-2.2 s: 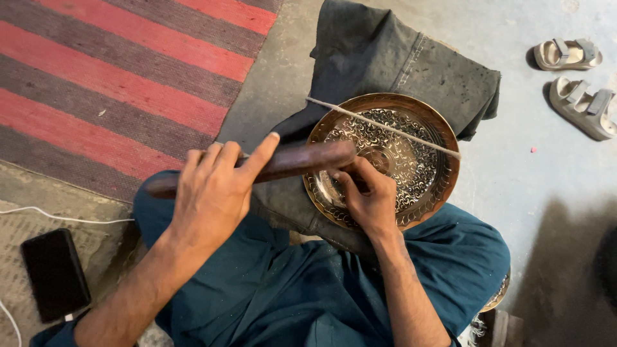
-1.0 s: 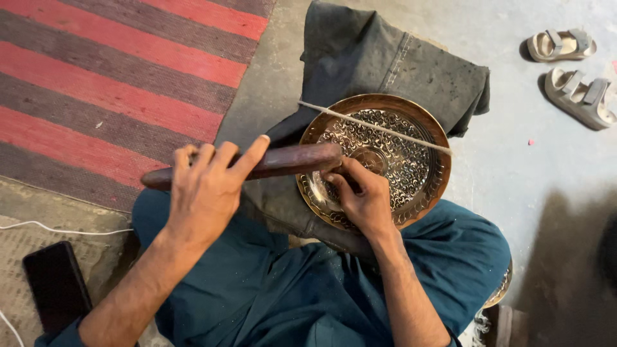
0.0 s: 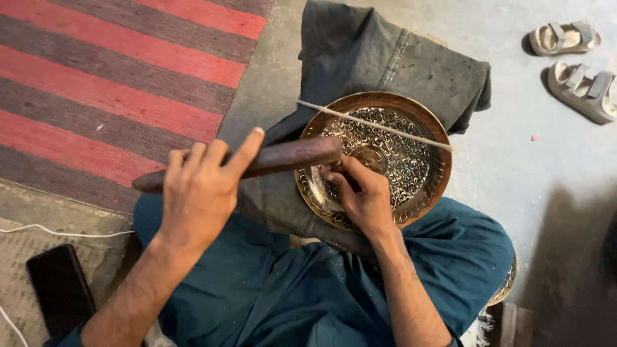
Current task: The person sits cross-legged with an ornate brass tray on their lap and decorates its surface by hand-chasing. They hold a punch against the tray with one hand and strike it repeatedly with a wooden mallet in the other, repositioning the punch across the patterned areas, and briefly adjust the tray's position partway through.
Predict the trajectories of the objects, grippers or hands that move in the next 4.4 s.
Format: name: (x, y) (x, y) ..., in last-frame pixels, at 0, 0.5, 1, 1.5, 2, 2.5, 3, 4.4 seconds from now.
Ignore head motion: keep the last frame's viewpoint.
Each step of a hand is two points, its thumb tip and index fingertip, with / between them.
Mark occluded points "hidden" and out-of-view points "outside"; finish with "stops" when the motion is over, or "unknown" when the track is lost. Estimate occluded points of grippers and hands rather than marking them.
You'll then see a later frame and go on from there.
dark wooden mallet: (239, 165) (207, 186) (251, 187) (238, 176) (242, 179) (241, 172) (250, 164) (254, 157)
left hand: (237, 175)/(256, 128) (266, 206)/(252, 174) (249, 216)/(242, 160) (234, 198)/(242, 144) (238, 188)/(252, 139) (239, 184)/(247, 136) (243, 183)/(244, 137) (243, 178)/(248, 137)

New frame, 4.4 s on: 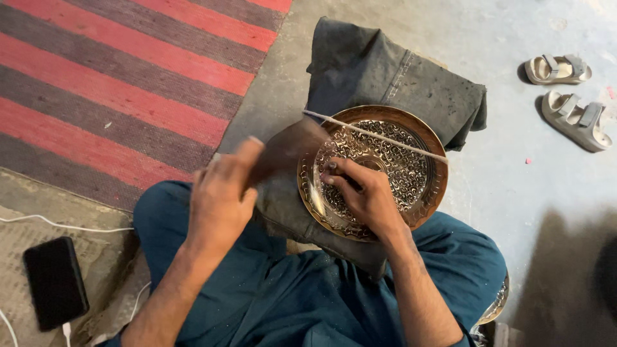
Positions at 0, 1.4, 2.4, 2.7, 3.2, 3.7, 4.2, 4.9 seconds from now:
dark wooden mallet: (260, 162) (258, 167) (255, 169) (258, 175) (249, 173) (213, 201) (265, 184) (268, 172)
small metal punch with red band: (331, 167) (332, 167) (331, 167) (330, 170) (330, 169) (349, 173) (345, 176) (345, 175)
left hand: (248, 182)/(256, 143) (248, 184)/(256, 146) (244, 192)/(248, 145) (249, 190)/(252, 147) (250, 195)/(244, 144) (273, 215)/(253, 180) (248, 210)/(256, 160) (255, 191)/(273, 143)
right hand: (331, 180)/(328, 163) (332, 180)/(327, 163) (333, 178)/(328, 162) (330, 180)/(326, 165) (330, 181)/(326, 163) (344, 182)/(342, 172) (340, 185)/(342, 174) (342, 183)/(344, 169)

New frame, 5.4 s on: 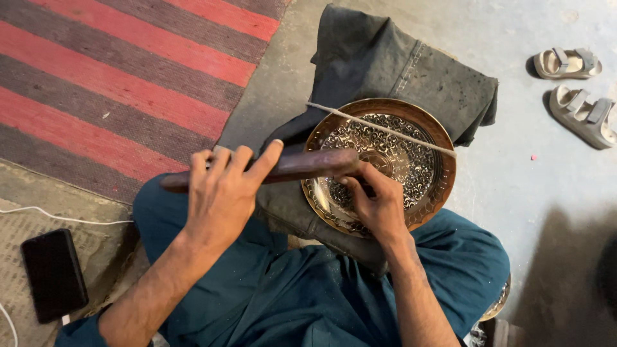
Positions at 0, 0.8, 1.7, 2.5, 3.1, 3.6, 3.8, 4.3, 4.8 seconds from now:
dark wooden mallet: (262, 172) (214, 196) (265, 171) (278, 159) (275, 155) (264, 161) (263, 160) (274, 155) (271, 159)
left hand: (254, 177)/(275, 135) (283, 210)/(269, 177) (252, 194)/(260, 146) (255, 164)/(289, 127) (259, 170)/(283, 125) (259, 167)/(283, 126) (257, 165)/(284, 125) (257, 165)/(285, 126) (261, 169)/(282, 126)
right hand: (346, 179)/(346, 164) (360, 168)/(359, 158) (349, 171)/(351, 159) (350, 171)/(352, 157) (349, 171)/(351, 158) (349, 171)/(351, 158) (350, 172)/(350, 161) stops

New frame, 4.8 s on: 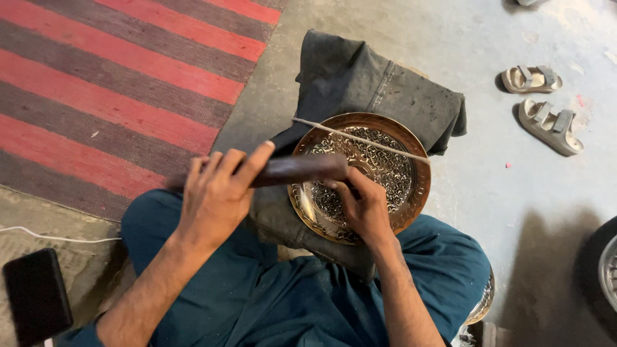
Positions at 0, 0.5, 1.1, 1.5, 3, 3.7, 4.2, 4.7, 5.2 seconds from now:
dark wooden mallet: (258, 173) (207, 216) (246, 208) (253, 196) (251, 180) (255, 190) (253, 181) (254, 189) (240, 174)
small metal punch with red band: (337, 172) (339, 169) (326, 170) stops
left hand: (249, 183)/(268, 142) (269, 219)/(255, 190) (243, 237)/(232, 190) (250, 219)/(250, 170) (251, 204)/(247, 160) (250, 204)/(249, 160) (254, 210)/(240, 163) (246, 203)/(248, 158) (252, 204)/(233, 153)
right hand: (334, 185)/(332, 175) (338, 179)/(335, 165) (325, 182)/(322, 165) (327, 183)/(323, 167) (327, 181)/(321, 164) (325, 184)/(320, 172) (326, 182)/(322, 166) (326, 183)/(323, 173) (328, 181)/(324, 164)

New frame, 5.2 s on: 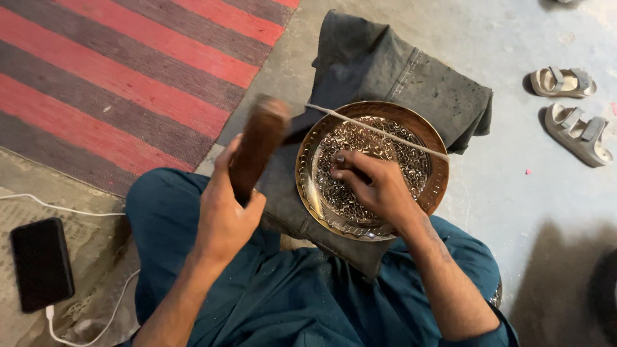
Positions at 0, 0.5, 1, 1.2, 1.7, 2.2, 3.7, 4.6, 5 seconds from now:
dark wooden mallet: (250, 159) (263, 188) (270, 170) (273, 175) (267, 182) (265, 173) (249, 238) (283, 254) (283, 254)
small metal punch with red band: (340, 161) (348, 164) (345, 167) (345, 166) (344, 171) (344, 169) (478, 146) hidden hidden
ornate round brass tray: (372, 171) (372, 171) (372, 171) (372, 171) (372, 171) (372, 171) (372, 171) (361, 184) (377, 179)
left hand: (260, 190)/(244, 136) (261, 217)/(253, 172) (268, 202)/(260, 145) (266, 199)/(272, 147) (261, 192)/(272, 146) (259, 187)/(269, 142) (253, 270)/(241, 225) (288, 179)/(286, 161) (305, 169)/(306, 149)
right hand: (340, 173)/(337, 155) (347, 175)/(344, 158) (344, 178)/(344, 160) (344, 178)/(342, 160) (343, 179)/(342, 165) (343, 179)/(340, 165) (478, 145)/(488, 136) (440, 179)/(435, 182) (435, 190)/(435, 197)

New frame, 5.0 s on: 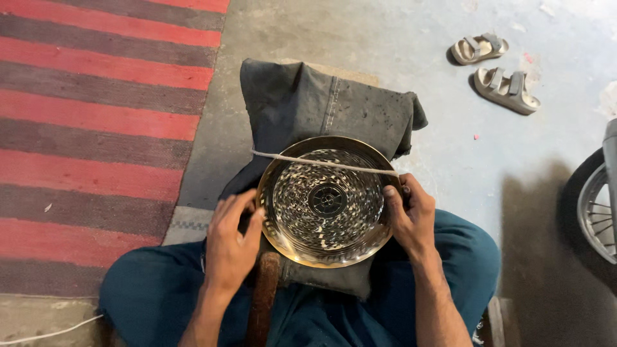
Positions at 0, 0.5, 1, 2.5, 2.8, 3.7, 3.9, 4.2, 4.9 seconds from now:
dark wooden mallet: (261, 307) (261, 307) (275, 313) (208, 237) (199, 232) (196, 224) (193, 221) (202, 211) (199, 198)
small metal punch with red band: hidden hidden (462, 218) (298, 184) (297, 184) (294, 185) stops
left hand: (261, 210)/(255, 191) (266, 186)/(263, 167) (265, 322)/(258, 307) (218, 269)/(191, 223) (205, 250)/(199, 195) (199, 227)/(209, 185) (197, 221)/(207, 179) (199, 219)/(203, 179) (202, 216)/(195, 174)
right hand: (390, 188)/(392, 193) (410, 208)/(406, 214) (462, 233)/(459, 221) (296, 195)/(292, 181) (296, 195)/(292, 180) (295, 197)/(293, 184) (294, 196)/(290, 185) (294, 197)/(289, 185) (290, 197)/(285, 181)

